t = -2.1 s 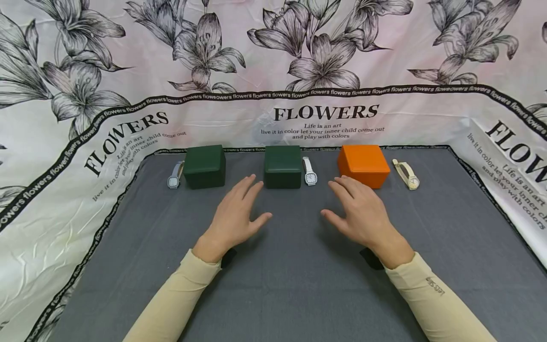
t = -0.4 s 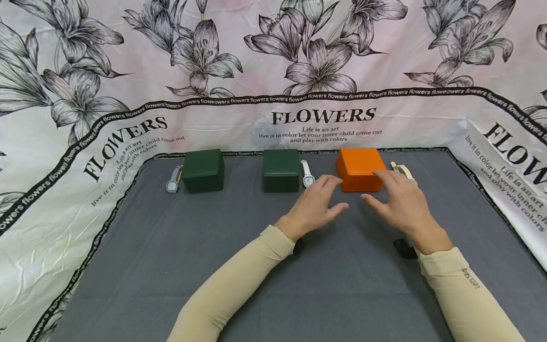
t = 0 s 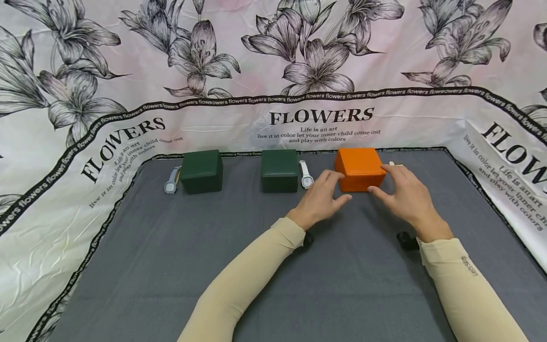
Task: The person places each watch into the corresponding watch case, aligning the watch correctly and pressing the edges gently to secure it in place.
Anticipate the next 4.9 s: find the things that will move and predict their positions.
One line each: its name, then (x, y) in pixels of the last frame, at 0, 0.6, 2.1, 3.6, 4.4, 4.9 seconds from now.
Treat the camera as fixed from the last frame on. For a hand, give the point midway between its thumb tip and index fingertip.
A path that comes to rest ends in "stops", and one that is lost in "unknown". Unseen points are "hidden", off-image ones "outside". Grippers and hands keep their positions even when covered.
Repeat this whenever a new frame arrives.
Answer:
orange watch box: (360, 169) (361, 169) (362, 171) (354, 190) (348, 192) (341, 197)
left hand: (352, 186) (355, 179) (353, 178) (343, 196) (336, 200) (329, 206)
right hand: (381, 178) (383, 174) (383, 176) (376, 196) (369, 200) (361, 204)

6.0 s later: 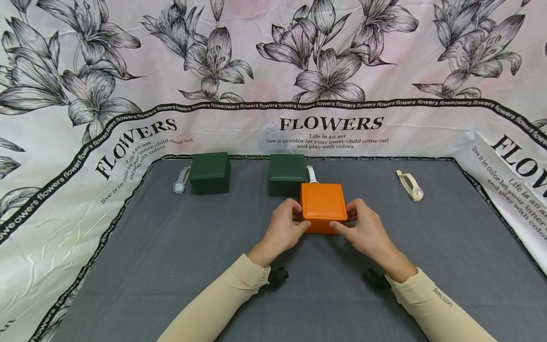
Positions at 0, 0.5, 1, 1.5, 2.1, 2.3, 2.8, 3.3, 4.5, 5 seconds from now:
orange watch box: (323, 208) (313, 208) (303, 211) (295, 213) (290, 216) stops
left hand: (312, 216) (302, 218) (291, 221) (284, 222) (278, 225) (277, 227) (277, 229) (277, 234) stops
right hand: (343, 217) (333, 218) (323, 221) (315, 223) (310, 226) stops

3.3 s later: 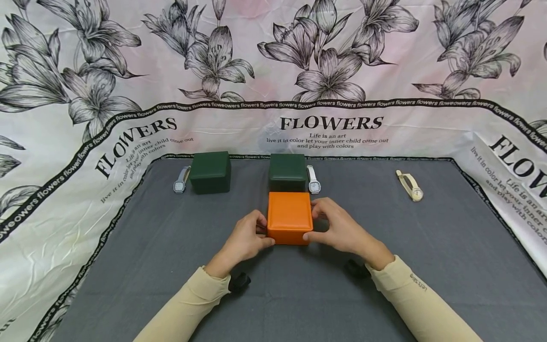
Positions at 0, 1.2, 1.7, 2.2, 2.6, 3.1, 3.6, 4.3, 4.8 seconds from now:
right hand: (314, 226) (311, 225) (311, 225) (312, 217) (313, 211) (313, 199) (310, 191) (309, 189) (308, 183)

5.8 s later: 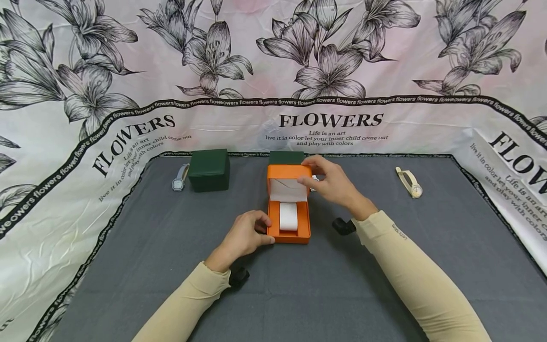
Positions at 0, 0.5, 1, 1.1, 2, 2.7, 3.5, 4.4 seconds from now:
left hand: (279, 233) (280, 233) (280, 233) (280, 233) (279, 232) (285, 219) (293, 218) (293, 220)
right hand: (306, 172) (306, 170) (307, 170) (307, 170) (314, 200) (303, 213) (297, 219) (297, 218)

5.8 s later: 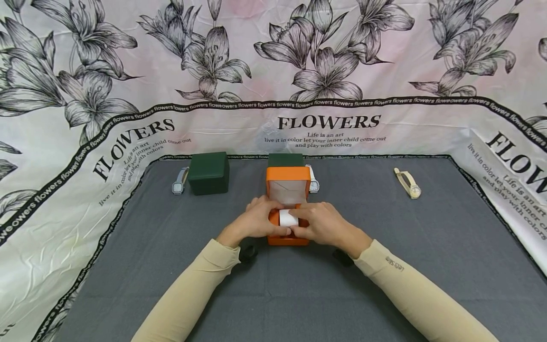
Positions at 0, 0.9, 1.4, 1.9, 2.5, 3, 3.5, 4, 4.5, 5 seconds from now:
right hand: (297, 224) (297, 223) (296, 226) (300, 216) (307, 205) (307, 205) (308, 206) (326, 196) (354, 179) (381, 174)

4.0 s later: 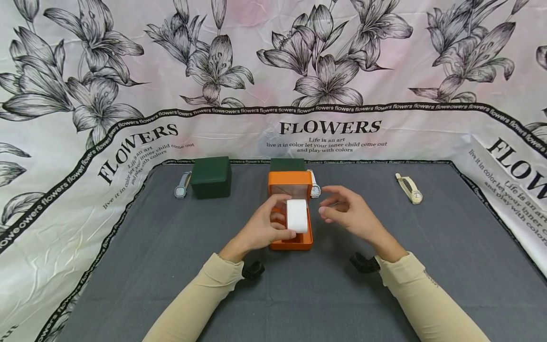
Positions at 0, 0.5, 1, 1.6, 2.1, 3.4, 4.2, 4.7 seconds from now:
cream wristwatch: (411, 190) (411, 190) (411, 190) (411, 190) (411, 190) (411, 190) (397, 187) (375, 187)
right hand: (327, 199) (355, 183) (382, 179) (408, 178) (419, 183) (418, 195) (400, 188) (379, 191)

